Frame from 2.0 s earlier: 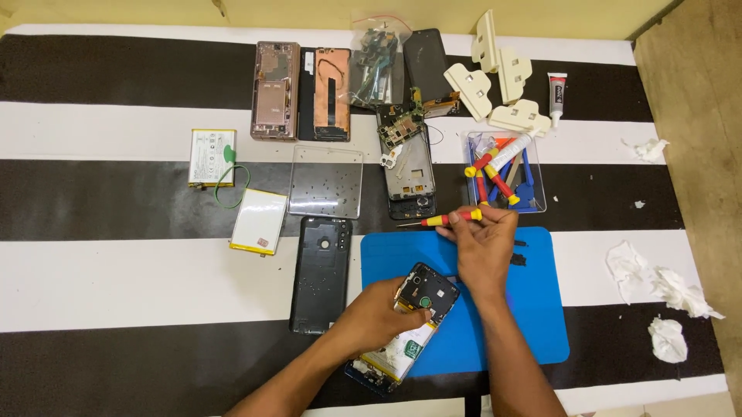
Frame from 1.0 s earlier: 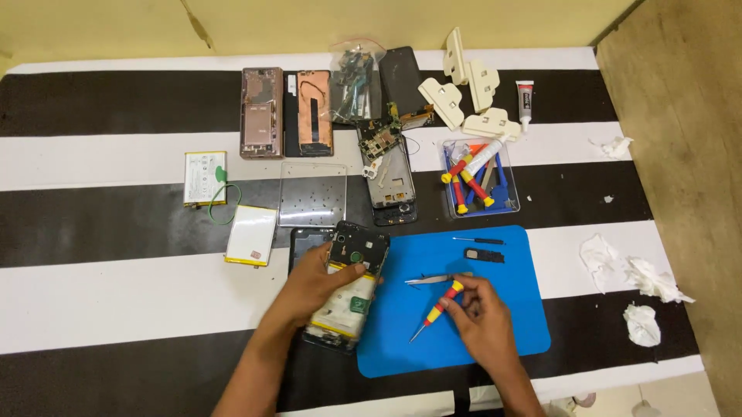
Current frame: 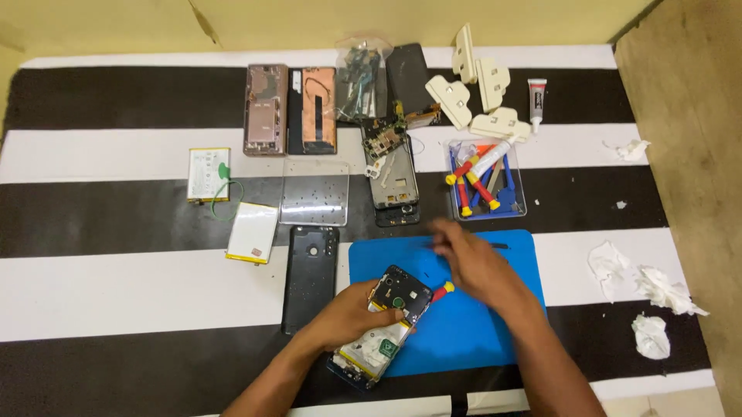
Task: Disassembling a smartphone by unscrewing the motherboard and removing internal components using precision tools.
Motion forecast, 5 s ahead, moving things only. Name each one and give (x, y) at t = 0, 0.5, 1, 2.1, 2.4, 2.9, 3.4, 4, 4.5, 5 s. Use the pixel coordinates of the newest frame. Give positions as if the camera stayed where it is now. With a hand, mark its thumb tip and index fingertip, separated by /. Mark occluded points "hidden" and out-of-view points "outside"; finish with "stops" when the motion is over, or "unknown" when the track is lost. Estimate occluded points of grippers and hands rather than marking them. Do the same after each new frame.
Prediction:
metal tweezers: (438, 242) (408, 229) (408, 230) (434, 253) (423, 261) stops
left hand: (403, 315)/(400, 307) (408, 318)/(409, 305) (408, 318)/(409, 304) (399, 301)/(397, 296) (399, 304)/(392, 301) stops
right hand: (445, 259)/(432, 239) (418, 229)/(408, 222) (416, 227)/(405, 223) (430, 248)/(421, 249) (416, 254)/(413, 258) (416, 255)/(412, 257) (416, 256)/(412, 258) (415, 255)/(412, 259) (414, 256)/(411, 258) (419, 252)/(415, 256)

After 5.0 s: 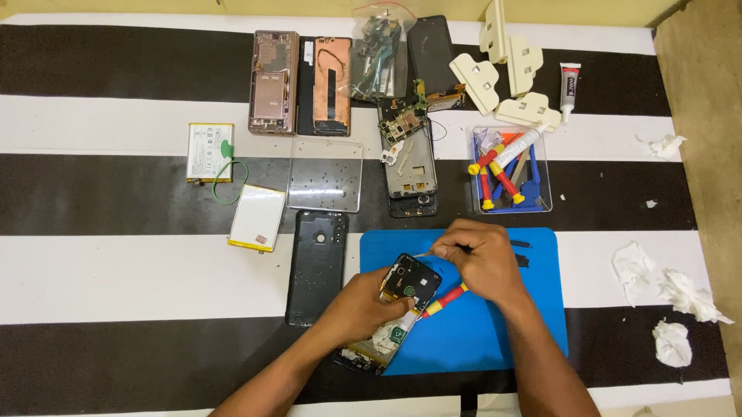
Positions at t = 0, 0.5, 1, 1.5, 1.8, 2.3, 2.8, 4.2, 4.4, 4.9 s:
red and yellow precision screwdriver: (435, 307) (435, 307) (435, 307) (435, 307) (435, 307) (435, 307) (462, 342) (435, 257) (437, 257) (431, 263)
metal tweezers: (438, 253) (432, 253) (433, 253) (435, 254) (442, 252) (450, 260) (455, 257) stops
right hand: (435, 245)/(430, 248) (428, 248)/(424, 251) (428, 247)/(424, 250) (427, 249)/(425, 252) (432, 247)/(428, 250) (453, 249)/(445, 243) (480, 327)/(476, 311) (452, 253)/(469, 245) (452, 252)/(470, 244) (432, 260)/(456, 252)

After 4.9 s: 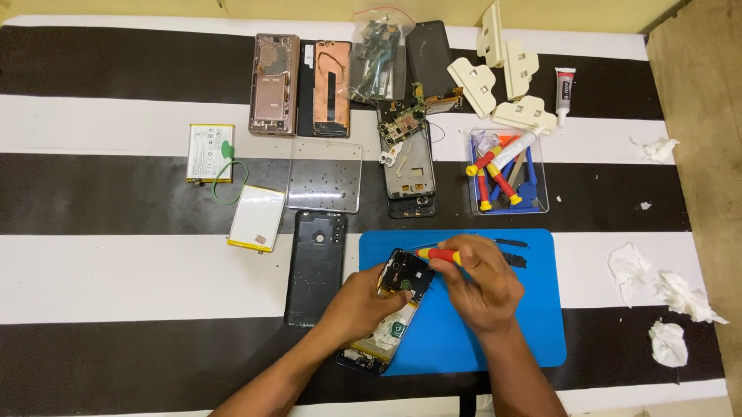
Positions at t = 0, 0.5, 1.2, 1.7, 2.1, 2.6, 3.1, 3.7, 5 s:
right hand: (432, 259)/(456, 251) (443, 264)/(451, 249) (441, 259)/(457, 247) (427, 263)/(459, 238) (425, 258)/(437, 247) (434, 259)/(452, 240) (444, 248)/(442, 233) (433, 251)/(444, 248) (433, 258)/(457, 253)

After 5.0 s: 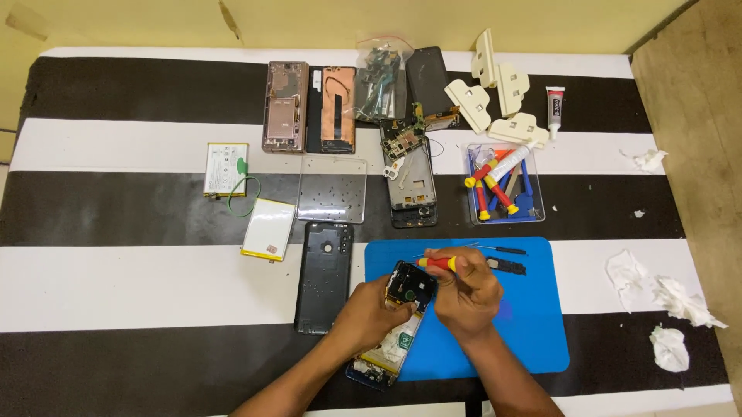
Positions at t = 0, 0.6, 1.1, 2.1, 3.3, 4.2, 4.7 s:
opened smartphone with exposed battery: (392, 326) (393, 321) (397, 316) (398, 300) (373, 285) (341, 270) (285, 249)
red and yellow precision screwdriver: (430, 263) (465, 247) (498, 290) (459, 293) (462, 297) (444, 311) (444, 311)
metal tweezers: (464, 247) (464, 247) (464, 247) (464, 247) (464, 247) (442, 258) (371, 278)
left hand: (414, 306)/(407, 299) (414, 305)/(407, 299) (414, 298)/(407, 290) (375, 257)/(398, 277) (378, 277)/(379, 250) (348, 258)/(340, 233) (287, 234)/(279, 210)
right hand: (434, 264)/(456, 257) (481, 251)/(515, 242) (513, 285)/(538, 271) (463, 278)/(471, 258) (469, 283)/(477, 256) (444, 256)/(434, 246) (370, 277)/(371, 275)

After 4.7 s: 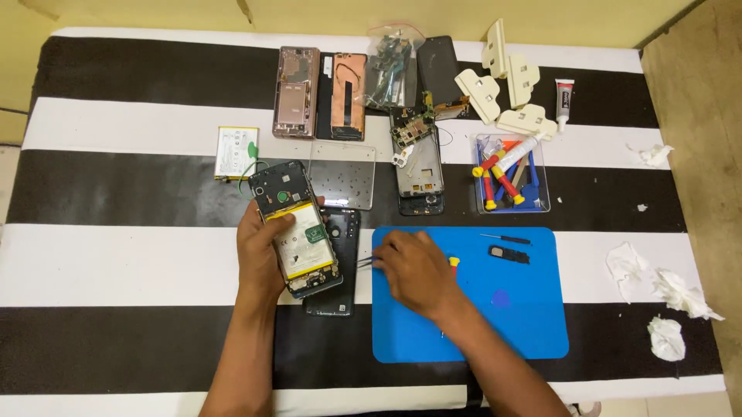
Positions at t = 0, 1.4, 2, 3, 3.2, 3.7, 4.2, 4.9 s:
opened smartphone with exposed battery: (297, 229) (358, 270) (397, 304) (399, 306) (400, 306) (394, 303) (387, 312) (375, 316)
metal tweezers: (381, 259) (442, 245) (469, 259) (474, 258) (474, 258) (484, 242) (470, 248) (451, 252)
left hand: (300, 214)/(291, 192) (364, 265)/(361, 235) (406, 294)/(403, 273) (408, 301)/(406, 277) (407, 301)/(407, 277) (405, 284)/(406, 268) (394, 290)/(402, 272) (378, 282)/(382, 290)
right hand: (377, 261)/(378, 259) (436, 246)/(434, 242) (455, 260)/(459, 250) (462, 261)/(466, 252) (462, 259)/(464, 252) (475, 245)/(476, 235) (459, 251)/(460, 239) (440, 259)/(441, 246)

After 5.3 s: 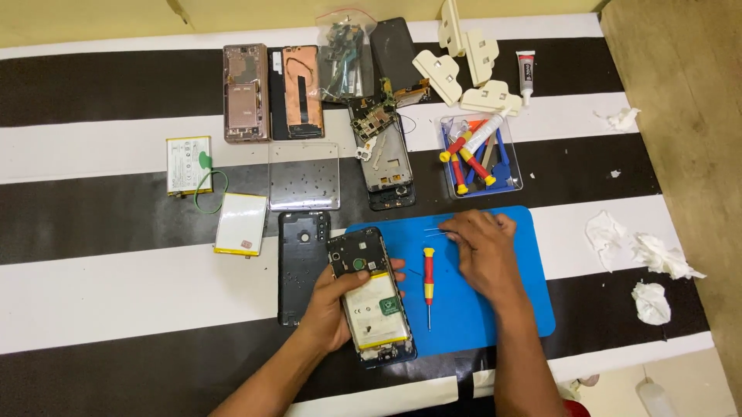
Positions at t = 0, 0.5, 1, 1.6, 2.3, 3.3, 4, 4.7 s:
opened smartphone with exposed battery: (371, 297) (373, 305) (373, 307) (377, 307) (381, 308) (382, 311) (372, 300) (369, 296)
metal tweezers: (450, 232) (462, 235) (453, 236) (441, 240) (427, 243) (431, 248) (441, 239) (449, 236)
left hand: (371, 274)/(384, 250) (371, 275)/(394, 256) (371, 276)/(396, 256) (388, 276)/(397, 259) (397, 285)/(398, 269) (400, 287)/(402, 273) (378, 271)/(387, 259) (374, 266)/(385, 258)
right hand: (453, 234)/(440, 227) (474, 237)/(453, 232) (464, 236)/(447, 232) (440, 236)/(431, 238) (427, 237)/(419, 245) (431, 242)/(422, 251) (450, 240)/(429, 236) (460, 241)/(438, 232)

